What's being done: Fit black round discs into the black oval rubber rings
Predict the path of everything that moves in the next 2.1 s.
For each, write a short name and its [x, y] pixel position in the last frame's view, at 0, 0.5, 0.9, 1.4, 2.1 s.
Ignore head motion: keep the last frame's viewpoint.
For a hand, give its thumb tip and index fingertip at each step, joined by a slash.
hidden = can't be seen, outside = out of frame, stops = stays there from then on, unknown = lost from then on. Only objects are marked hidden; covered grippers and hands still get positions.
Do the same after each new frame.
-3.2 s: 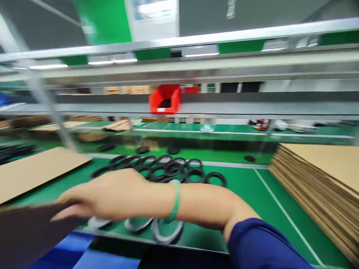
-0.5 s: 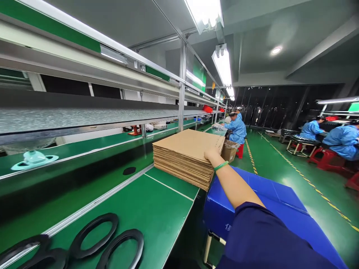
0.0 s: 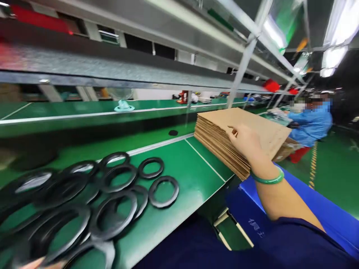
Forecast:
black round disc: [173, 132] [173, 132] [173, 131] [170, 133] [168, 167]
right hand: [228, 133]/[227, 128] [180, 155]/[177, 154] [175, 138]/[173, 136] [170, 135]/[169, 135] [165, 186]/[163, 187]

